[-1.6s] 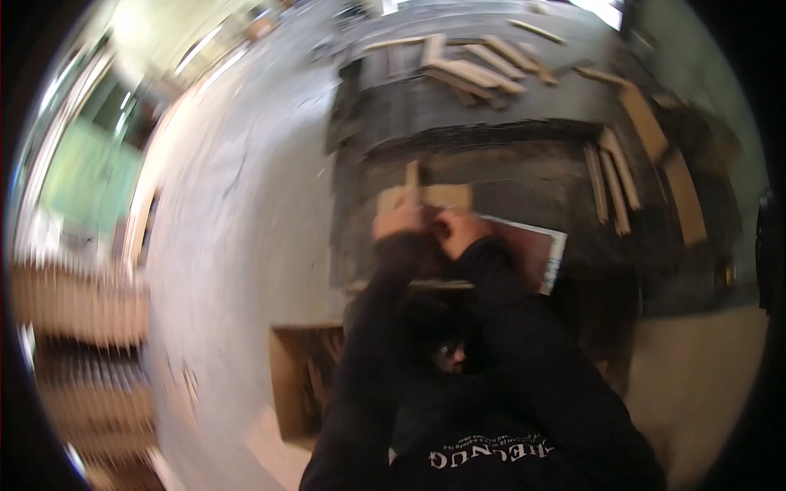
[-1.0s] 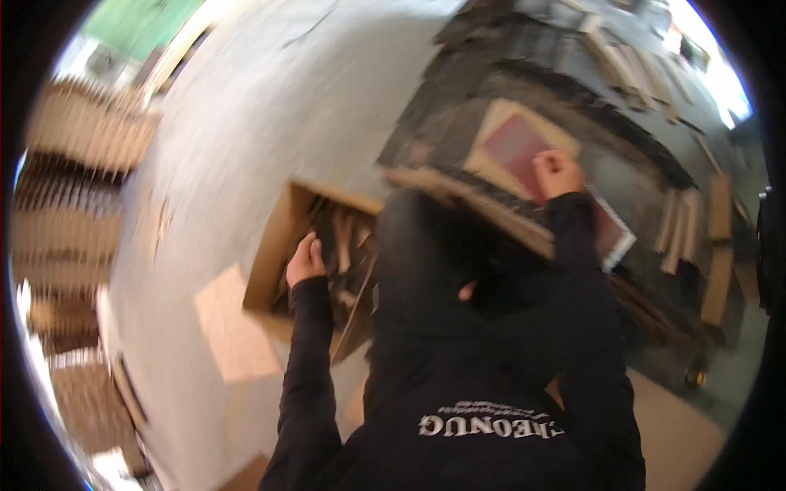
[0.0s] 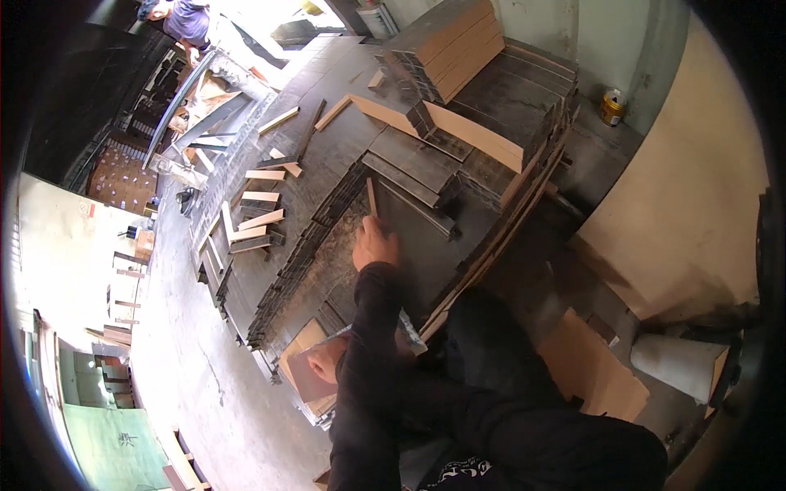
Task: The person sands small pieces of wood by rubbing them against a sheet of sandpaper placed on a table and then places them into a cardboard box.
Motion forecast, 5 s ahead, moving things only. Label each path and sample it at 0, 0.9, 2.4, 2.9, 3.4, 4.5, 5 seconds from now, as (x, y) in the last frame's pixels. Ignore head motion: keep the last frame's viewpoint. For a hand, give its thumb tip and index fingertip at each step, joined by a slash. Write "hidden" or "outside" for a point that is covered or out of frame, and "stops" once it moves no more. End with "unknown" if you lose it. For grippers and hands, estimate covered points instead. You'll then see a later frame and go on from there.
reddish sandpaper sheet: (341, 361) (367, 338) (371, 334) (369, 319) (358, 331) (349, 347) (362, 340)
thin wooden strip: (373, 206) (292, 353) (293, 356) (295, 358) hidden hidden hidden
thin wooden strip: (411, 210) (411, 210) (411, 210) (411, 210) (411, 210) (342, 243) (307, 375)
left hand: (390, 237)/(376, 228) (310, 367)/(292, 352) (313, 363)/(306, 359) (325, 353)/(318, 347) (323, 469)/(309, 470) (354, 272)/(343, 254) (319, 381)/(314, 374)
right hand: (328, 363)/(328, 358) (322, 360)/(323, 356) (323, 357)/(322, 353) (334, 343)/(336, 338) (326, 352)/(331, 347) (319, 362)/(320, 357) (323, 358)/(325, 352)

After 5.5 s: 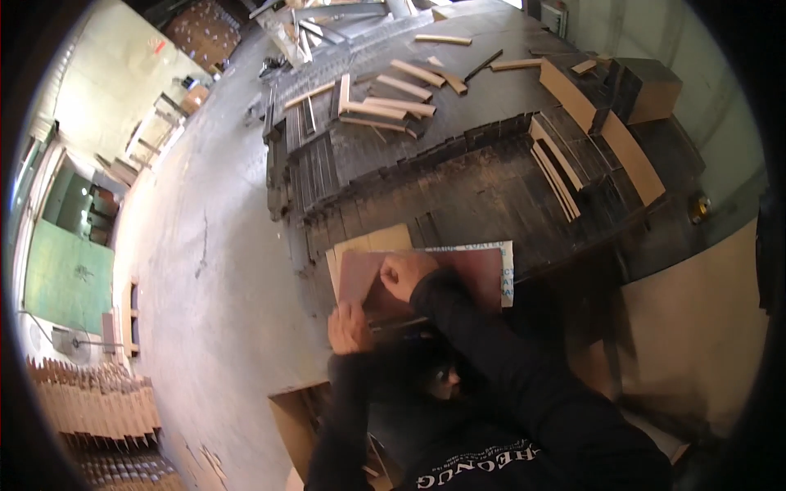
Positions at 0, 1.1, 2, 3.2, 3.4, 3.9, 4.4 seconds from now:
thin wooden strip: (361, 290) (361, 272) (345, 356) hidden hidden hidden hidden
thin wooden strip: (553, 183) (553, 183) (553, 183) (502, 177) (487, 184) (356, 242) (371, 265)
left hand: (362, 305)/(360, 294) (357, 294)/(351, 267) (351, 372)/(333, 351) (504, 215)/(508, 184) (480, 198)/(476, 178) (336, 227)/(338, 226) (377, 287)/(366, 286)
right hand: (387, 276)/(391, 272) (386, 272)/(391, 269) (387, 269)/(391, 268) (561, 325)/(563, 311) (532, 293)/(532, 279) (434, 270)/(430, 255) (411, 272)/(413, 260)

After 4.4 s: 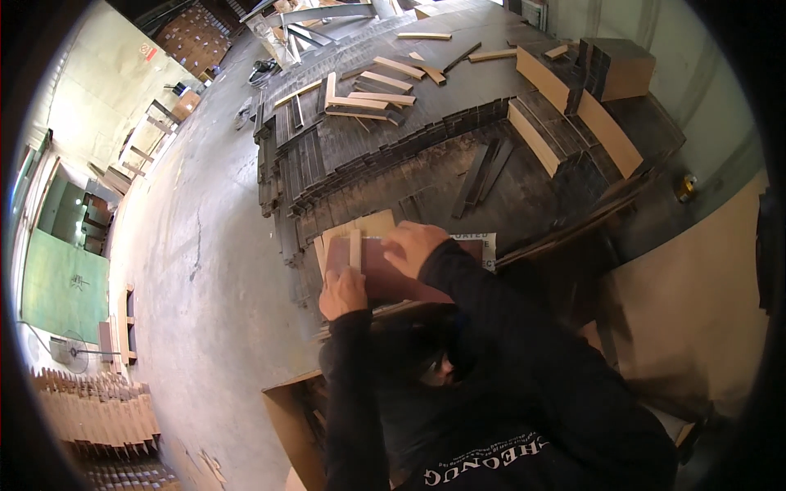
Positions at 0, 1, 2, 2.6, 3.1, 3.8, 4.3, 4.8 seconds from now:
thin wooden strip: (355, 253) (354, 278) (356, 265) (363, 275) (320, 362) hidden hidden hidden
thin wooden strip: (469, 179) (469, 179) (469, 179) (469, 179) (469, 179) (469, 179) (378, 198) (355, 271)
left hand: (362, 274)/(352, 274) (362, 304)/(349, 284) (361, 298)/(353, 285) (366, 303)/(362, 281) (339, 381)/(328, 373) (462, 197)/(456, 189) (366, 240)/(358, 244) (364, 313)/(349, 286)

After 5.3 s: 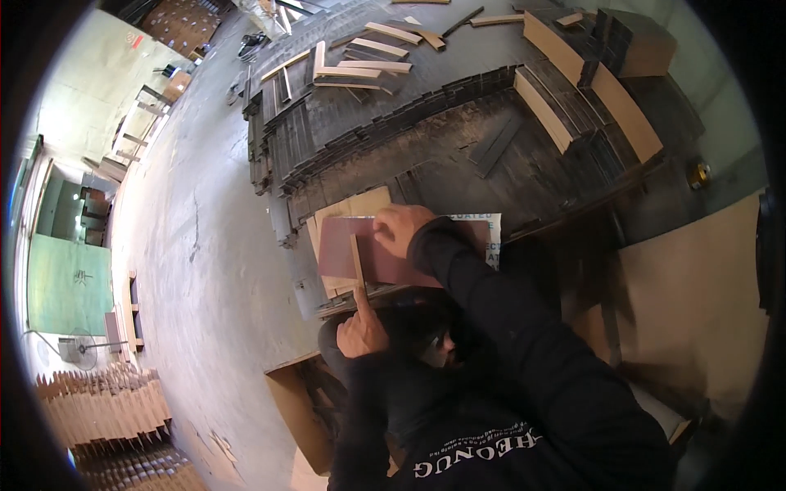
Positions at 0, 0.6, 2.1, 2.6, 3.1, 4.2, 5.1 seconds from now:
reddish sandpaper sheet: (408, 249) (413, 245) (415, 244) (378, 244) (367, 243) (412, 252) (413, 246)
thin wooden strip: (357, 266) (366, 231) (312, 383) hidden hidden hidden hidden
thin wooden strip: (493, 141) (493, 141) (493, 141) (493, 141) (442, 134) (366, 254) (366, 243)
left hand: (370, 303)/(355, 274) (368, 250)/(356, 248) (316, 387)/(295, 379) (463, 154)/(456, 144) (417, 175)/(406, 153) (363, 283)/(359, 265) (366, 273)/(355, 261)

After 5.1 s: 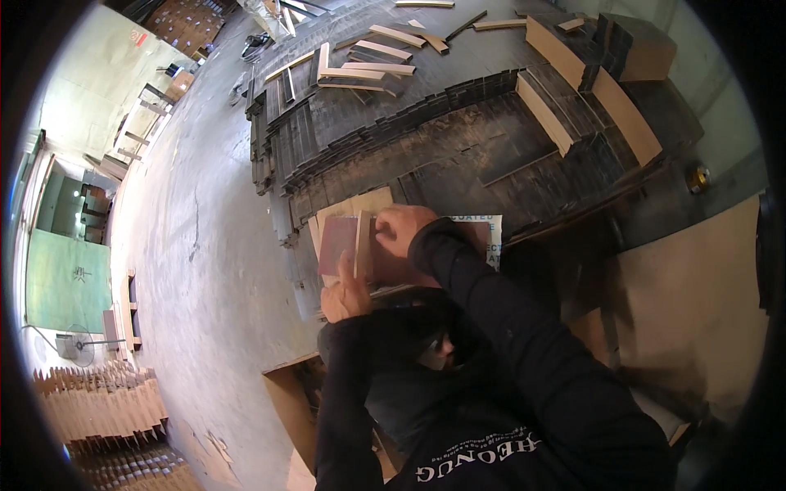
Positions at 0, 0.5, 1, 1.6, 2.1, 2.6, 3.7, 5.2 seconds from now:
thin wooden strip: (362, 248) (368, 254) (328, 345) hidden hidden hidden hidden hidden
thin wooden strip: (521, 168) (521, 168) (521, 168) (521, 168) (354, 236) (352, 210) (359, 243) hidden
left hand: (363, 279)/(351, 266) (374, 283)/(360, 256) (339, 358)/(318, 342) (484, 170)/(480, 160) (344, 269)/(330, 264) (354, 252)/(344, 238) (359, 264)/(349, 259) (361, 284)/(345, 257)

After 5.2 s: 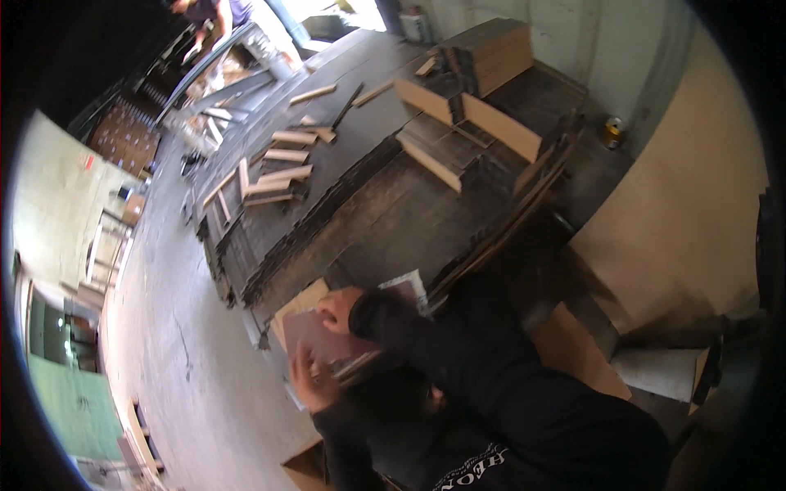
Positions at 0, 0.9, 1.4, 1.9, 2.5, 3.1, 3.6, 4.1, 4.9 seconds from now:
bundle of wooden strips: (434, 158) (434, 158) (437, 156) (438, 156) (433, 158) (429, 156) (431, 157) (430, 156) (403, 193)
left hand: (326, 362)/(305, 344) (296, 420)/(273, 435) (311, 405)/(290, 416) (309, 399)/(290, 408) (309, 401)/(293, 410) (308, 401)/(289, 407) (308, 400)/(289, 405) stops
right hand: (326, 321)/(324, 310) (382, 243)/(397, 215) (446, 182)/(481, 168) (444, 188)/(481, 167) (443, 198)/(482, 167) (440, 200)/(475, 168) (437, 202)/(471, 167) (436, 198)/(469, 167) (427, 231)/(448, 191)

